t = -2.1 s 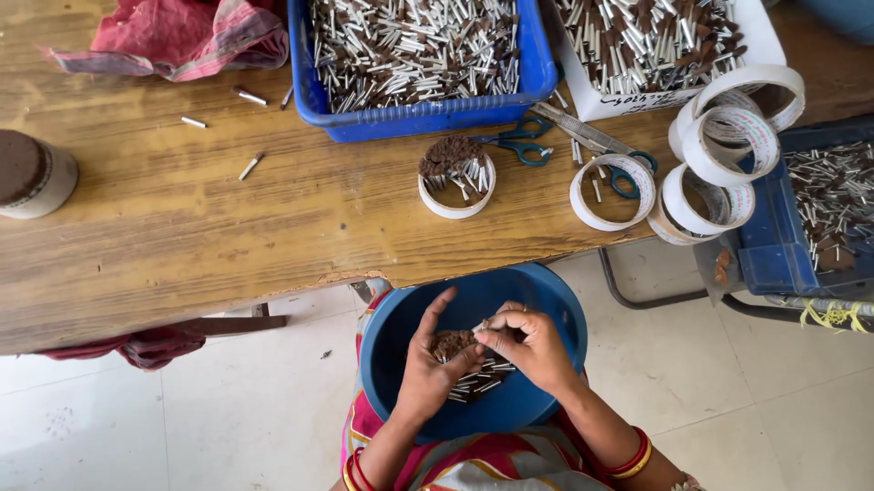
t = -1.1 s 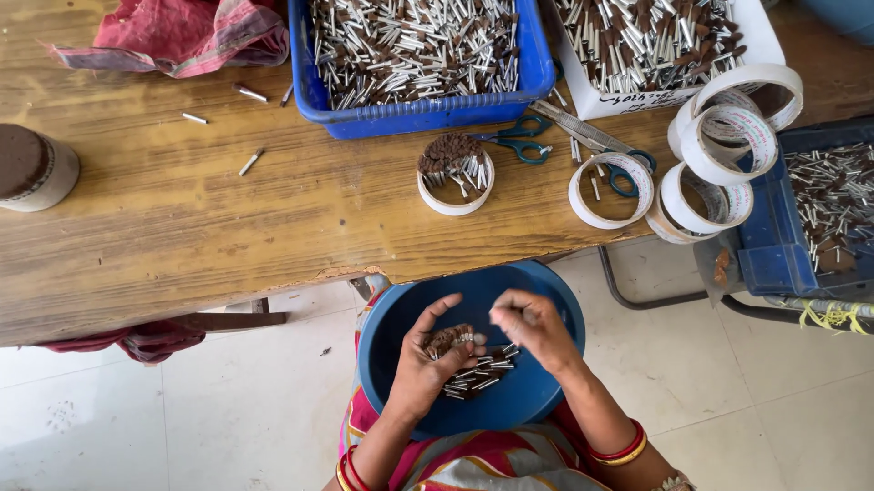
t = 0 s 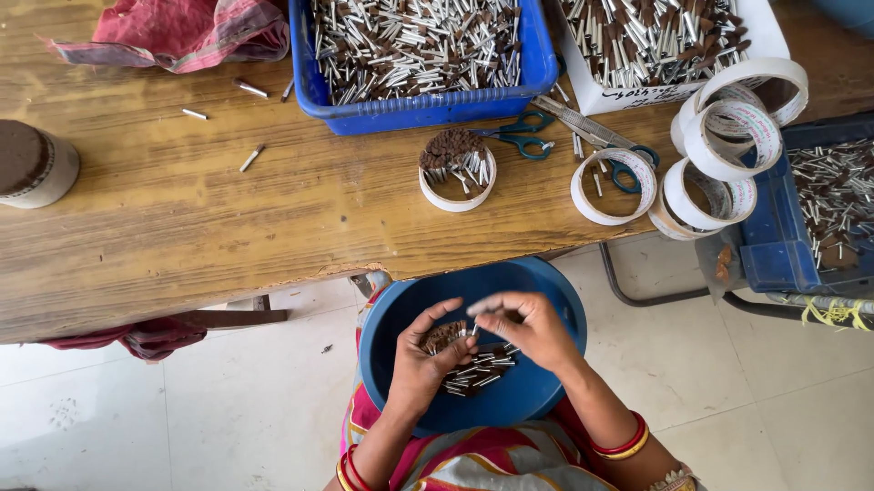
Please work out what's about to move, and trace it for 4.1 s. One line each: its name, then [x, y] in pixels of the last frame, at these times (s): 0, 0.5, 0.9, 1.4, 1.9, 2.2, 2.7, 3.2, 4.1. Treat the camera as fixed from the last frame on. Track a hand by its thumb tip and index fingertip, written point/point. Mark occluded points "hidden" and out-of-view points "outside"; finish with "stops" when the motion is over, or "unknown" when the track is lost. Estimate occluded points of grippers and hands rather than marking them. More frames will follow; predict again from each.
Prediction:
small teal-handled scissors: [511, 134] [511, 134] [511, 134] [511, 134] [511, 134] [511, 134] [522, 137] [539, 290] [511, 351]
bunch of small silver brush tips with brown bristles: [448, 337] [451, 337] [446, 339] [429, 344] [425, 334] [431, 340] [427, 343] [420, 342] [430, 348]
left hand: [468, 341]/[460, 302] [468, 342]/[458, 295] [468, 341]/[458, 298] [443, 341]/[442, 312] [438, 330]/[436, 304] [446, 334]/[447, 309] [436, 336]/[439, 308] [435, 340]/[433, 306] [453, 355]/[442, 296]
right hand: [479, 322]/[472, 313] [497, 306]/[485, 313] [473, 326]/[470, 323] [471, 375]/[485, 369] [474, 382]/[480, 374] [500, 242]/[501, 219] [545, 146]/[524, 119] [547, 317]/[536, 269] [526, 371]/[507, 345]

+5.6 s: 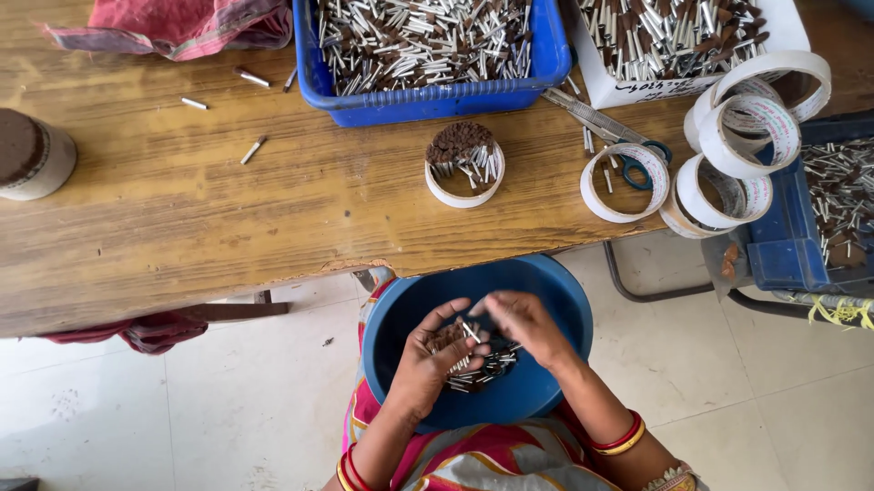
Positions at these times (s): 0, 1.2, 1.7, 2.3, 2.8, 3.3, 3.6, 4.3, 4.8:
bunch of small silver brush tips with brown bristles: [452, 341] [442, 336] [430, 336] [451, 334] [448, 337] [444, 341] [423, 334] [431, 331] [444, 323]
left hand: [468, 341]/[465, 303] [463, 334]/[454, 295] [446, 332]/[434, 290] [472, 340]/[455, 284] [473, 341]/[459, 286] [455, 333]/[455, 306] [436, 328]/[430, 297] [439, 315]/[435, 288] [463, 318]/[455, 291]
right hand: [492, 303]/[478, 315] [473, 305]/[467, 310] [451, 270]/[447, 267] [486, 312]/[478, 311] [481, 311]/[477, 320] [461, 24]/outside [459, 242]/[446, 248] [429, 2]/outside [484, 311]/[470, 315]

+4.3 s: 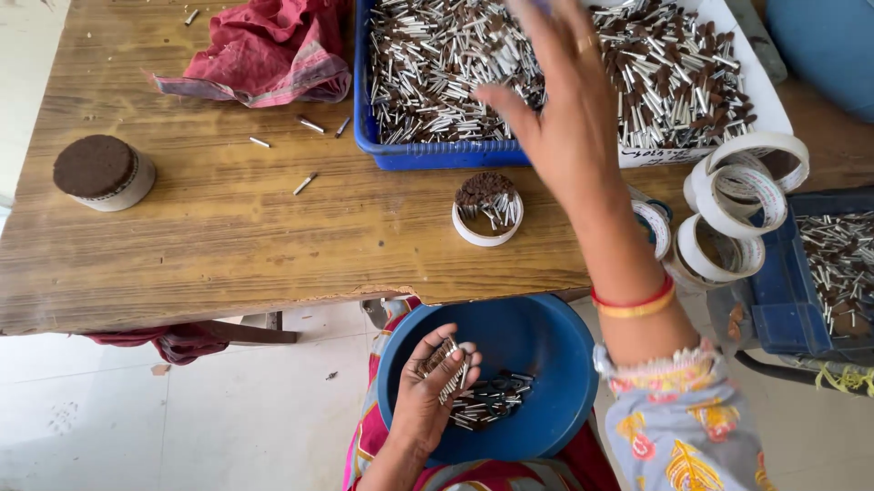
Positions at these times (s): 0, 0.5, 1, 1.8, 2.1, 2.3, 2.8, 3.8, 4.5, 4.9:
bunch of small silver brush tips with brown bristles: [448, 368] [461, 361] [474, 381] [458, 381] [472, 381] [467, 383] [468, 377] [460, 376] [476, 382] [473, 380]
left hand: [457, 352]/[453, 328] [479, 357]/[472, 331] [491, 389]/[480, 337] [472, 373]/[468, 350] [491, 388]/[483, 346] [491, 390]/[478, 343] [489, 385]/[474, 333] [471, 364]/[466, 347] [495, 387]/[484, 336] [492, 387]/[485, 339]
right hand: [478, 93]/[515, 17] [497, 355]/[483, 358] [521, 349]/[511, 358] [520, 340]/[512, 354] [506, 363]/[492, 370] [513, 356]/[508, 362] [512, 352]/[506, 357] [514, 334]/[505, 353] [500, 355]/[497, 358] [514, 340]/[510, 350]

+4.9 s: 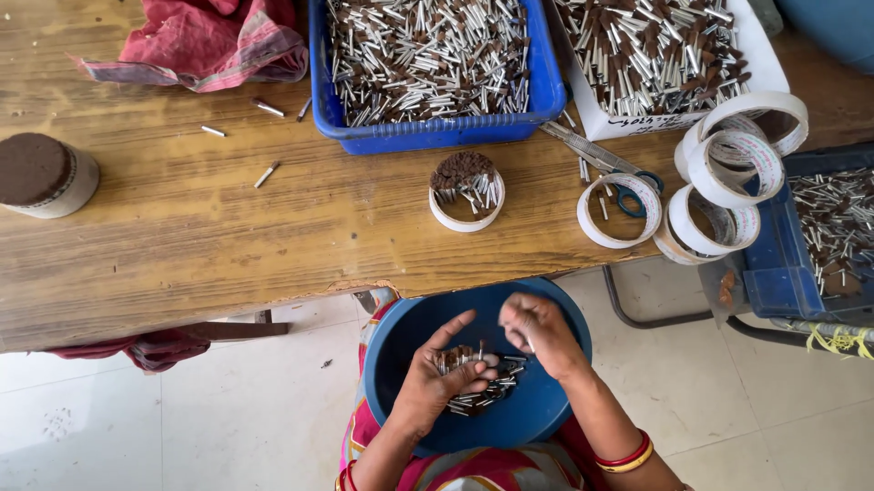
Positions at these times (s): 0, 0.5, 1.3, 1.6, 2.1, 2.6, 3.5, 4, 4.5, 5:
bunch of small silver brush tips with brown bristles: [459, 359] [448, 348] [454, 358] [452, 362] [432, 352] [430, 349] [458, 364] stops
left hand: [478, 365]/[470, 315] [464, 354]/[467, 322] [470, 366]/[460, 311] [476, 366]/[464, 312] [450, 332]/[450, 307] [437, 330]/[440, 315] [480, 363]/[470, 318] [485, 365]/[469, 311] [488, 367]/[474, 311] [492, 373]/[476, 314]
right hand: [500, 315]/[497, 325] [494, 357]/[496, 354] [484, 326]/[485, 335] [481, 332]/[478, 345] [495, 313]/[491, 325] [440, 376]/[427, 371] [492, 346]/[482, 329] [486, 356]/[481, 355] [489, 355]/[479, 349] [494, 336]/[485, 347]

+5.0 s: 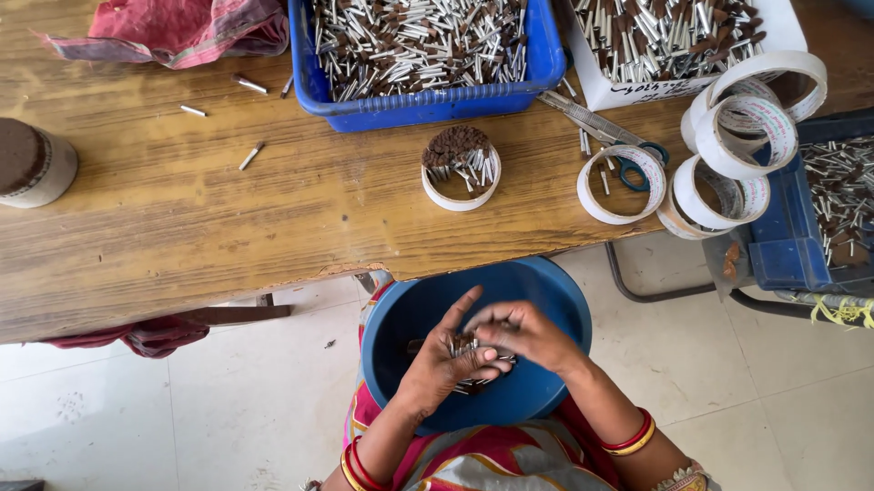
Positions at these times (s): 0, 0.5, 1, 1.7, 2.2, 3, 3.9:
bunch of small silver brush tips with brown bristles: [463, 344] [461, 337] [455, 336] [463, 337] [461, 342] [447, 336] [443, 336]
left hand: [491, 351]/[475, 291] [478, 335]/[469, 296] [473, 336]/[468, 303] [478, 344]/[463, 289] [484, 348]/[472, 291] [454, 333]/[454, 307] [454, 331]/[448, 298]
right hand: [492, 313]/[483, 325] [499, 312]/[480, 322] [496, 297]/[493, 298] [488, 314]/[480, 317] [476, 332]/[466, 329] [501, 300]/[502, 310] [486, 278]/[483, 263]

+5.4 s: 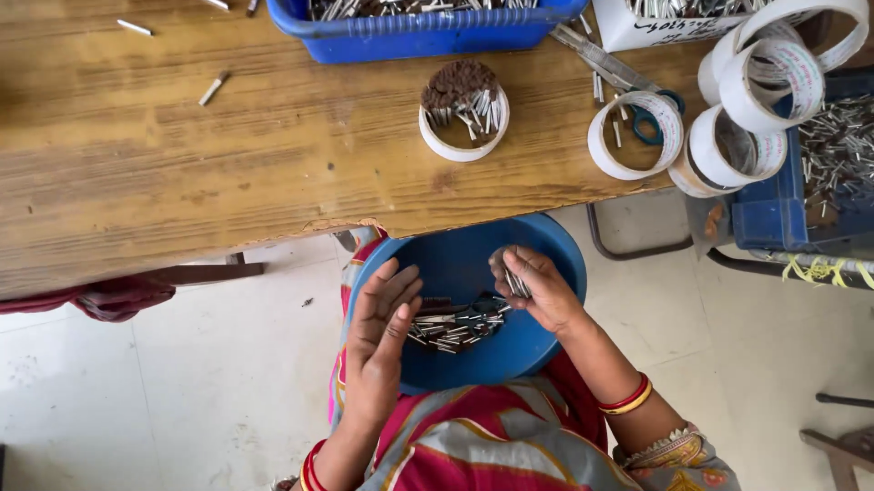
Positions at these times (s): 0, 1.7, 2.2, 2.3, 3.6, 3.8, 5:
left hand: [406, 309]/[395, 265] [365, 319]/[354, 284] [384, 315]/[375, 280] [391, 313]/[384, 278] [454, 295]/[465, 300] [461, 291]/[468, 293] [420, 97]/[410, 72]

